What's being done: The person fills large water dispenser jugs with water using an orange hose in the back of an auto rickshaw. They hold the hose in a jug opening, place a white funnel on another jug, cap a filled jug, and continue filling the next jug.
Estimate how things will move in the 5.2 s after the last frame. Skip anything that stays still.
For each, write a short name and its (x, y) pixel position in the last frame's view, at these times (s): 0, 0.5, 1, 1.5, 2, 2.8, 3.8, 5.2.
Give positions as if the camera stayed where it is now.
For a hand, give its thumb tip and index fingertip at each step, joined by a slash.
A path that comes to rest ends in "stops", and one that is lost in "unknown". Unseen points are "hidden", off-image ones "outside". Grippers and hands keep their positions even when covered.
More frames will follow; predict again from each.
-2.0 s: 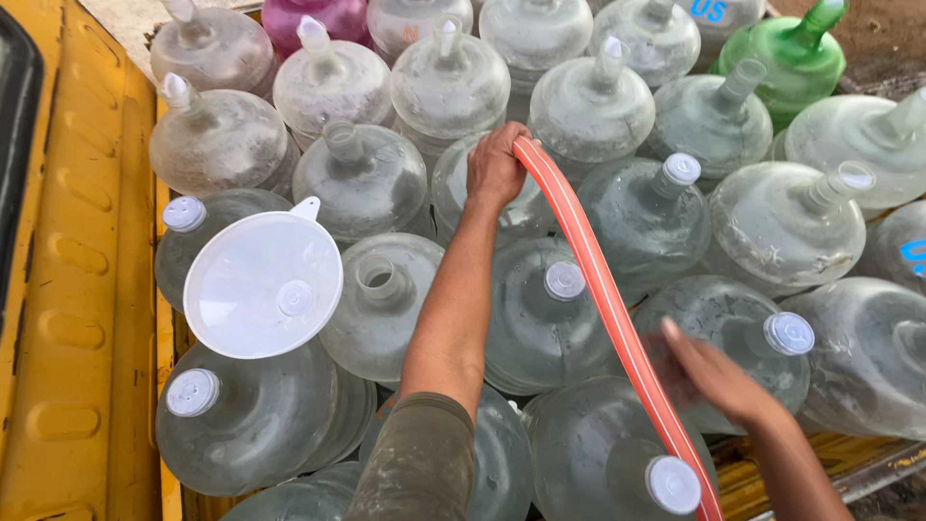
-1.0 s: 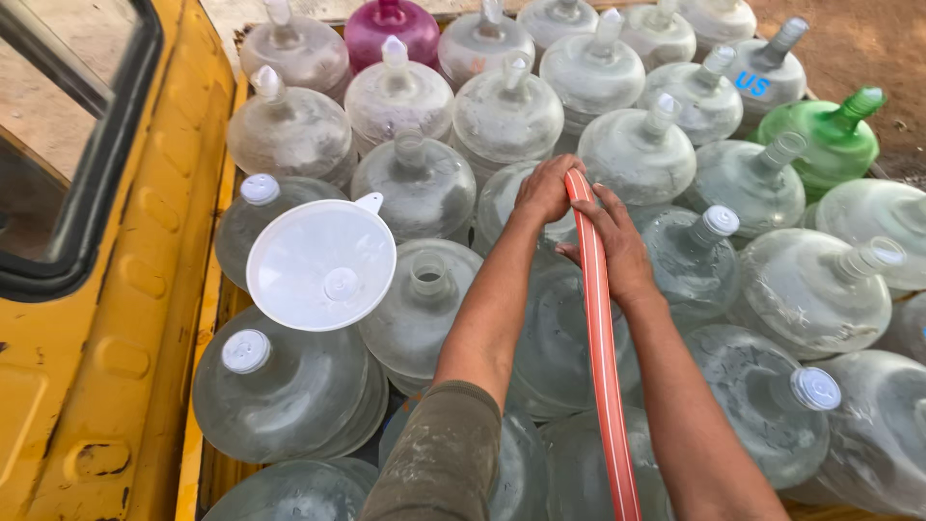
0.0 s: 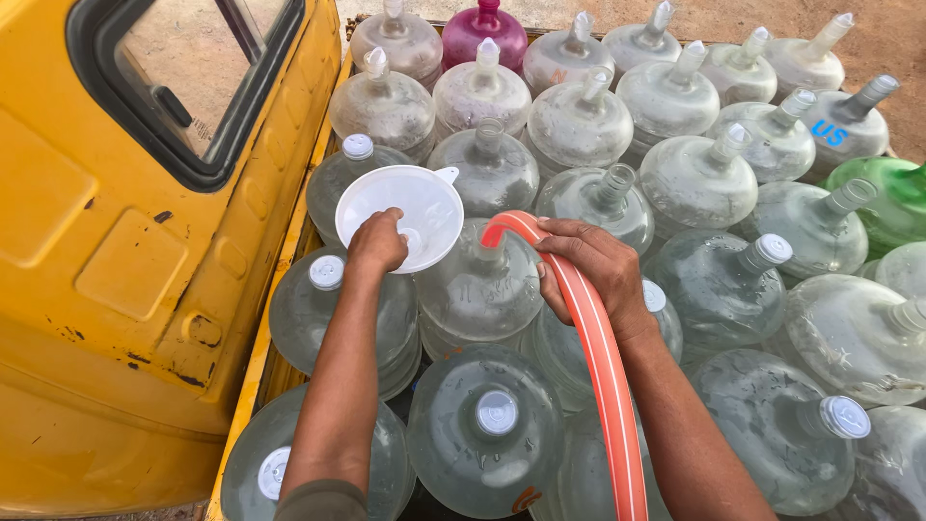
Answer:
orange hose with white stripes: (600, 347) (576, 336) (572, 342) (574, 350) (583, 371) (573, 359) (541, 371) (530, 358)
small white jug cap: (409, 240) (409, 240) (427, 235) (447, 230) (470, 223) (483, 272) hidden (482, 280)
left hand: (405, 241)/(400, 214) (402, 223)/(397, 214) (420, 249)/(409, 242) (402, 179)/(409, 193) (485, 217)/(464, 202) (503, 269)/(479, 228) (502, 279)/(480, 229) (493, 282)/(481, 229)
right hand: (544, 260)/(541, 243) (528, 271)/(526, 245) (522, 273)/(520, 247) (523, 274)/(524, 248) (517, 267)/(528, 239) (518, 277)/(527, 248) (491, 268)/(503, 244) (480, 242)/(495, 234)

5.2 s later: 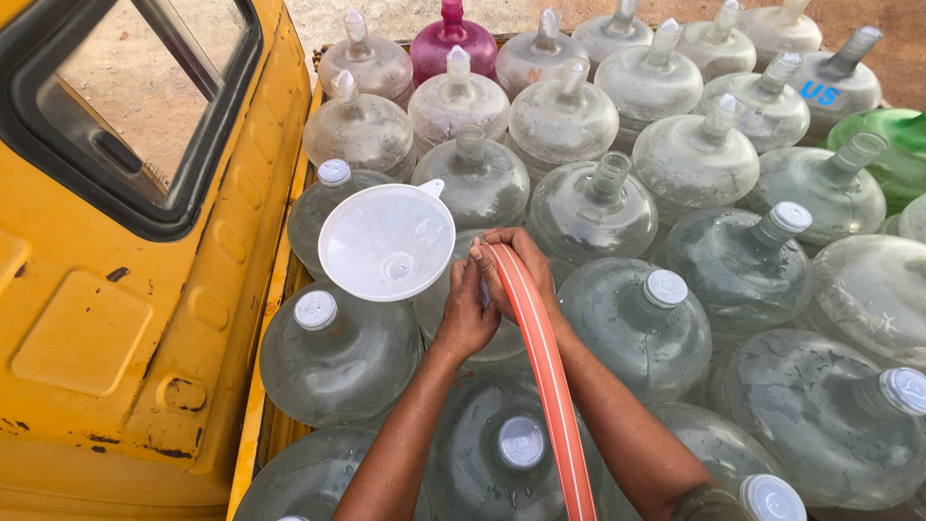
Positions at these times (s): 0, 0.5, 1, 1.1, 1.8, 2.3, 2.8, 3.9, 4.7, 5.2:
orange hose with white stripes: (550, 373) (554, 364) (556, 366) (556, 365) (555, 362) (554, 360) (556, 359) (554, 359) (574, 348) (577, 342)
small white jug cap: (485, 294) (487, 289) (487, 289) (486, 289) (486, 288) (486, 286) (485, 285) (485, 285) (466, 269) (455, 262)
left hand: (496, 294)/(475, 239) (501, 288)/(472, 241) (499, 292)/(474, 241) (499, 294)/(474, 241) (501, 287)/(474, 239) (498, 289)/(472, 238) (496, 288)/(475, 239) (495, 287)/(474, 239) (479, 270)/(481, 227) (464, 254)/(468, 238)
right hand: (476, 252)/(491, 241) (475, 253)/(489, 236) (480, 252)/(494, 235) (479, 250)/(493, 231) (477, 252)/(490, 235) (476, 253)/(490, 235) (478, 251)/(490, 234) (478, 252)/(490, 235) (494, 246)/(504, 227) (497, 246)/(510, 226)

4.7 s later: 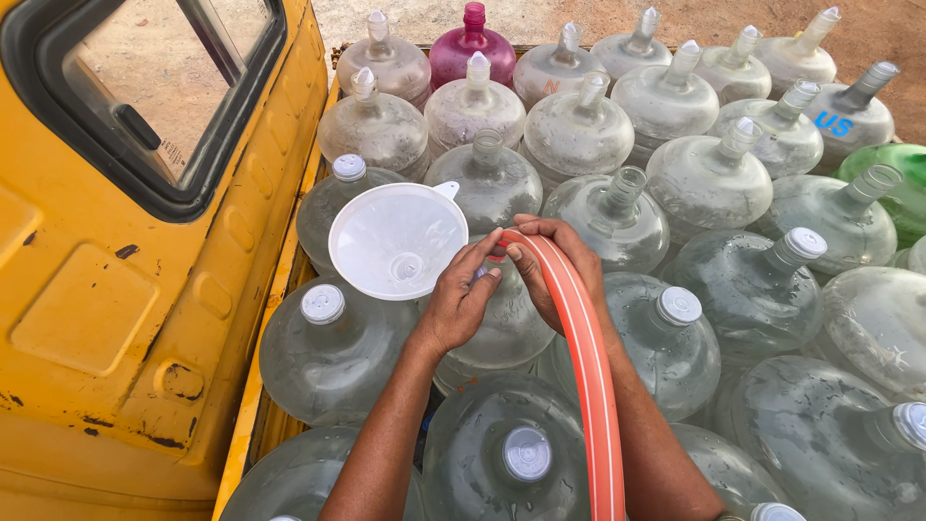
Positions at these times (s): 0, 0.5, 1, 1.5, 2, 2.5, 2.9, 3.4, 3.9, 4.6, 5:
orange hose with white stripes: (589, 359) (593, 354) (570, 371) stops
left hand: (495, 274)/(498, 230) (480, 257)/(484, 241) (493, 277)/(490, 245) (493, 268)/(486, 243) (504, 275)/(492, 251) stops
right hand: (513, 249)/(524, 231) (517, 250)/(530, 231) (497, 257)/(511, 239) stops

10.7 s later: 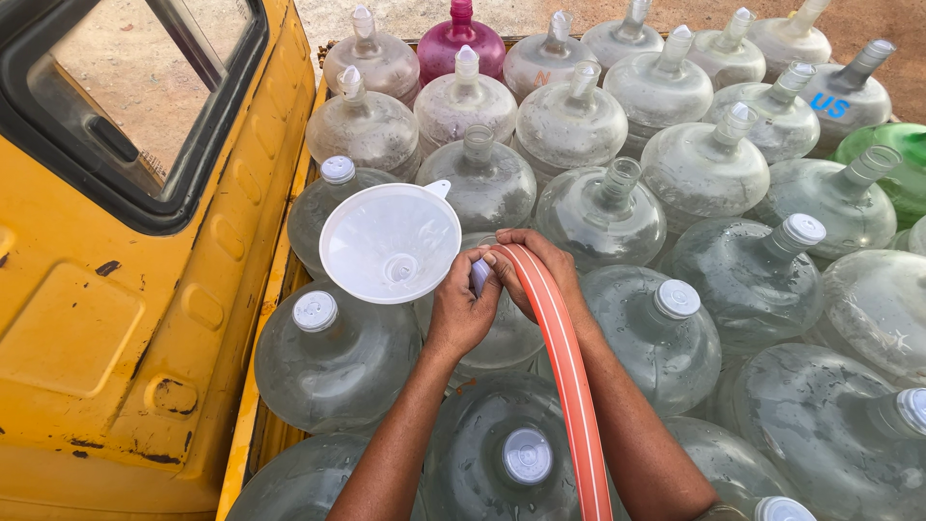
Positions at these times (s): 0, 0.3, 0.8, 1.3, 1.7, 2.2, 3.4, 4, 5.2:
orange hose with white stripes: (569, 370) (567, 371) (567, 372) (568, 373) (568, 372) (568, 372) (568, 372) (571, 371) (605, 364)
right hand: (492, 259)/(502, 238) (492, 260)/(503, 238) (491, 259)/(503, 237) (491, 259)/(503, 237) (491, 259)/(502, 239) (492, 259)/(503, 238) (492, 259)/(503, 238) (492, 259)/(504, 237) (512, 252)/(526, 226)

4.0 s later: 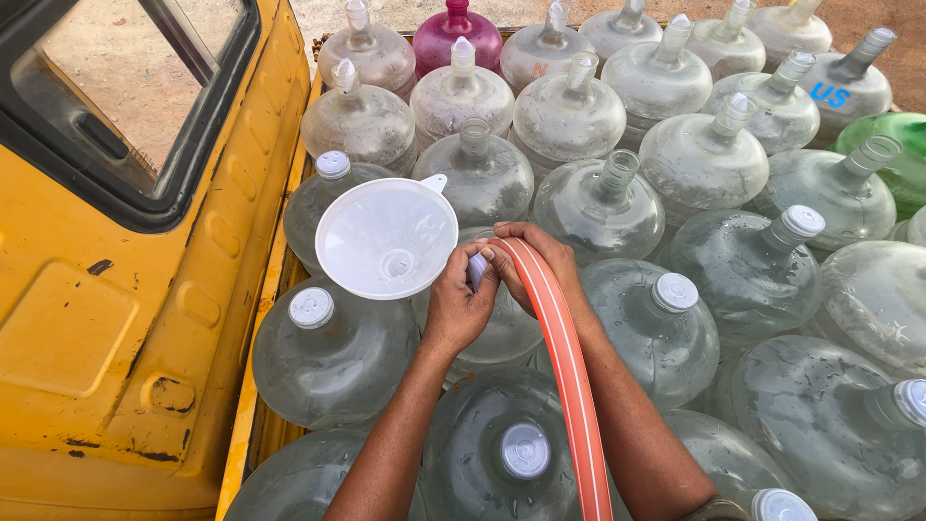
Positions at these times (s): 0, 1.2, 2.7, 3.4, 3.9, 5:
orange hose with white stripes: (569, 366) (601, 359) (591, 359) stops
right hand: (489, 254)/(500, 232) (508, 247)/(521, 220) (501, 249)/(515, 220) stops

